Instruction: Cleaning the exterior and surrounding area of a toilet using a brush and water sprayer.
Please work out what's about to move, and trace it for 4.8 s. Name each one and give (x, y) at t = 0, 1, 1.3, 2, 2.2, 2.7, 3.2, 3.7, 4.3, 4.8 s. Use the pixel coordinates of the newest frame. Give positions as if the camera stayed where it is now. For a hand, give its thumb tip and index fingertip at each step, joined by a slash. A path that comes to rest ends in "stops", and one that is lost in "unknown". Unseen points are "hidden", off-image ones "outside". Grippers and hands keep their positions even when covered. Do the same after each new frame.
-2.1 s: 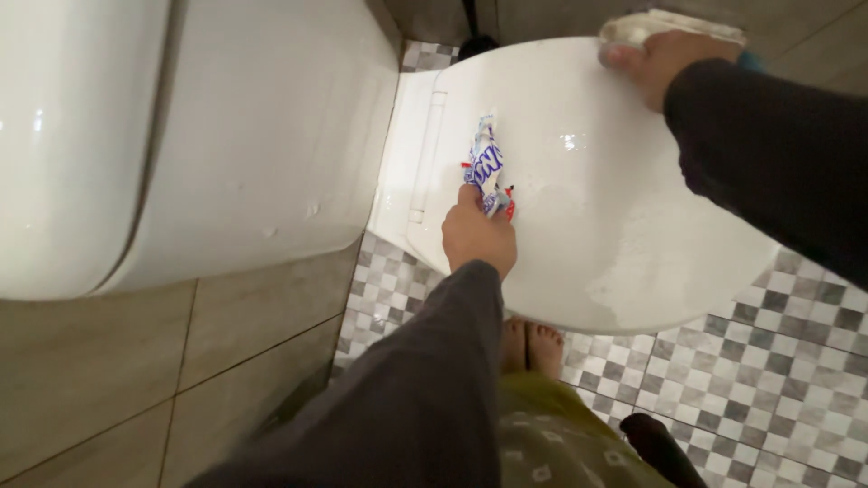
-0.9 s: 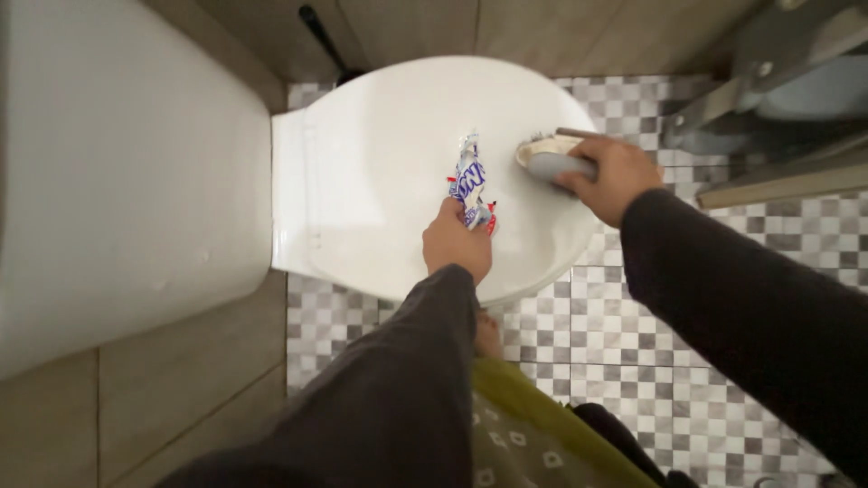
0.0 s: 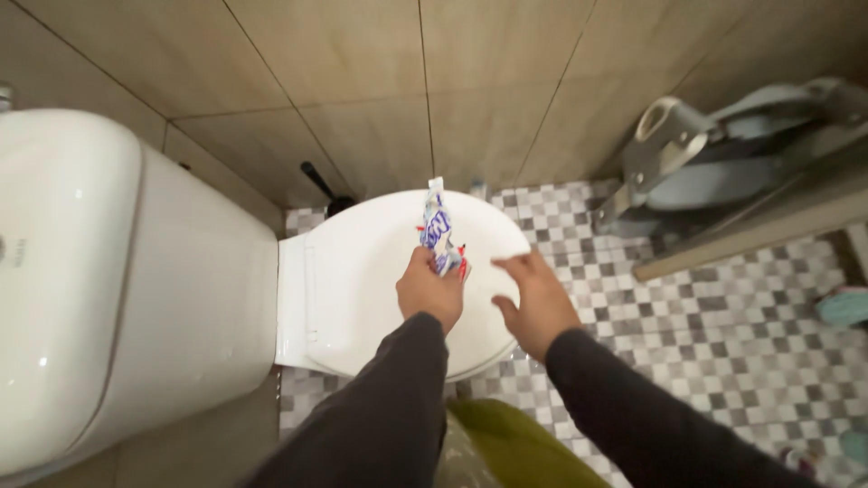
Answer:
crumpled detergent sachet: (438, 230) (68, 370) outside outside outside outside outside stops
left hand: (455, 267)/(437, 260) outside outside outside outside outside unknown
right hand: (497, 299)/(496, 260) outside/(271, 478) outside outside outside outside unknown

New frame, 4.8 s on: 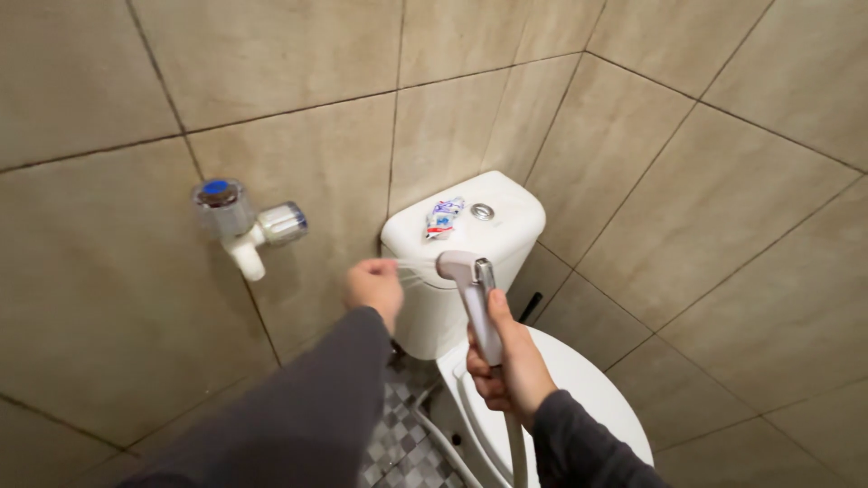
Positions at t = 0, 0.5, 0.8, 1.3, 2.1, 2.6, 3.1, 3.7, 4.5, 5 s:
white bidet sprayer with hose: (475, 296) (450, 236) (383, 232) (342, 291) (588, 226) (660, 310) (596, 277) (583, 241) (452, 293) (482, 315)
left hand: (391, 267)/(392, 268) (320, 273)/(322, 273) (279, 277)/(275, 279) (252, 324)/(246, 316) (420, 303)/(411, 288) (526, 339)/(522, 334) (460, 354)/(459, 345) (474, 314)/(474, 306) (430, 334)/(428, 325) (435, 340)/(434, 331)
right hand: (505, 289)/(479, 344) (482, 221)/(453, 283) (409, 211)/(393, 283) (350, 288)/(355, 339) (595, 253)/(574, 281) (699, 328)/(647, 357) (631, 282)/(579, 318) (615, 239)/(568, 274) (473, 295)/(464, 337) (497, 316)/(491, 357)

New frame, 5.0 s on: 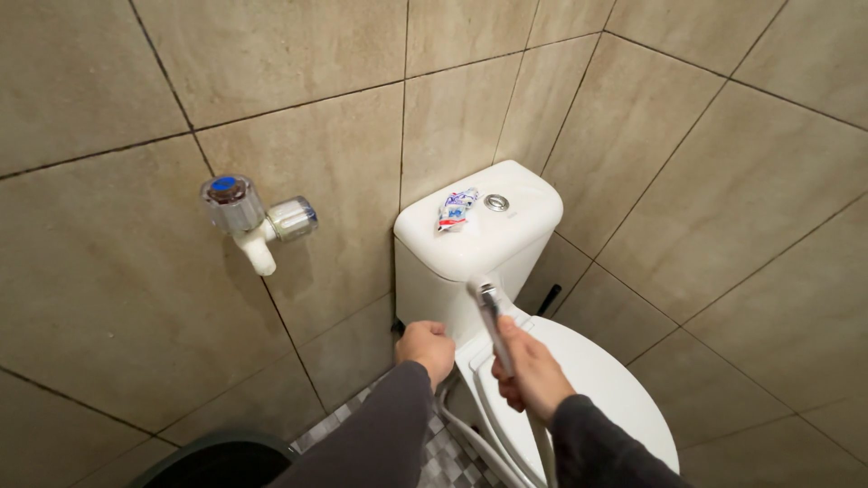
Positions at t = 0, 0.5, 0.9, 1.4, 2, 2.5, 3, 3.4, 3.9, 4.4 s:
white bidet sprayer with hose: (491, 313) (559, 290) (600, 289) (660, 269) (579, 308) (565, 327) (596, 367) (636, 414) (686, 446) (732, 443)
left hand: (442, 339)/(441, 329) (436, 345)/(434, 339) (445, 340)/(443, 333) (446, 342)/(444, 333) (431, 355)/(429, 343) (406, 373)/(409, 355) (454, 389)/(460, 374) (484, 390)/(495, 378) (522, 401)/(531, 389) (518, 407)/(526, 394)
right hand: (504, 316)/(498, 359) (586, 282)/(552, 327) (624, 288)/(582, 327) (694, 274)/(634, 300) (614, 306)/(574, 344) (585, 324)/(560, 369) (629, 373)/(582, 408) (661, 423)/(606, 452) (726, 464)/(658, 473) (771, 461)/(697, 466)

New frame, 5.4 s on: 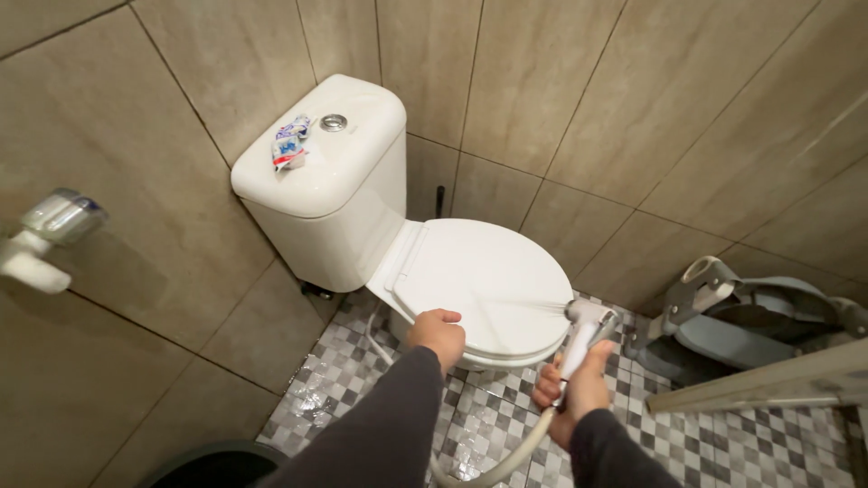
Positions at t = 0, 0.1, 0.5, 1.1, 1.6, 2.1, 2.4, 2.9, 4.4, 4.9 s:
white bidet sprayer with hose: (585, 332) (578, 343) (645, 370) (676, 317) (557, 259) (524, 296) (537, 322) (482, 322) (673, 367) (600, 328)
left hand: (453, 332)/(459, 320) (459, 335)/(465, 323) (467, 339)/(470, 331) (478, 335)/(480, 325) (428, 332)/(427, 324) (413, 341)/(412, 335) (419, 342)/(418, 334) (392, 354)/(391, 344) (486, 340)/(487, 331) (484, 339)/(486, 329)
right hand: (614, 342)/(562, 364) (607, 351)/(554, 371) (669, 381)/(610, 391) (708, 329)/(646, 339) (590, 260)/(541, 290) (550, 296)/(511, 331) (564, 325)/(524, 356) (507, 321)/(477, 367) (704, 381)/(641, 390) (634, 338)/(580, 365)

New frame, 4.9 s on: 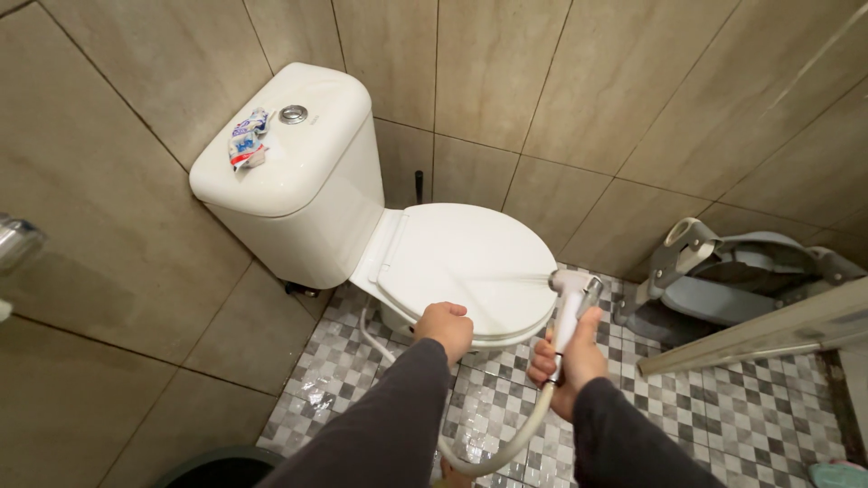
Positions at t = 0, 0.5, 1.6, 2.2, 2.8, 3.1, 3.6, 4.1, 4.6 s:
white bidet sprayer with hose: (571, 301) (584, 302) (511, 246) (489, 238) (495, 215) (491, 184) (507, 201) (614, 294) (585, 303)
left hand: (461, 324)/(462, 313) (453, 321)/(456, 311) (428, 319)/(431, 309) (422, 317)/(425, 309) (418, 319)/(419, 310) (422, 317)/(423, 308) (428, 318)/(429, 310) (449, 320)/(452, 312) (457, 315)/(461, 307)
right hand: (604, 307)/(554, 340) (614, 307)/(564, 335) (543, 241)/(507, 287) (513, 231)/(485, 285) (523, 213)/(487, 263) (524, 184)/(483, 237) (539, 202)/(494, 251) (640, 302)/(585, 329) (614, 307)/(561, 335)

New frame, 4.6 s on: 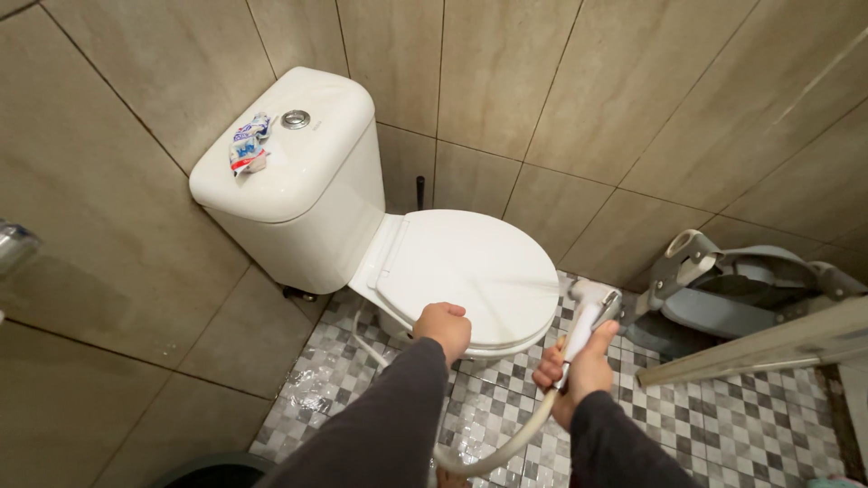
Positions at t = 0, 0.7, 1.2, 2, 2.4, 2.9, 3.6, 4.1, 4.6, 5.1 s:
white bidet sprayer with hose: (589, 316) (555, 311) (642, 315) (591, 283) (609, 293) (587, 264) (518, 243) (538, 279) (617, 277) (565, 258)
left hand: (459, 323)/(463, 315) (453, 327)/(456, 318) (454, 327)/(458, 319) (455, 326)/(458, 317) (454, 326)/(456, 317) (437, 324)/(440, 315) (428, 325)/(430, 316) (436, 323)/(439, 314) stops
right hand: (618, 321)/(563, 347) (582, 308)/(542, 347) (656, 319)/(604, 347) (626, 286)/(578, 324) (634, 296)/(583, 328) (618, 273)/(565, 303) (550, 241)/(511, 290) (563, 273)/(532, 321) (638, 278)/(591, 317) (599, 259)/(554, 300)

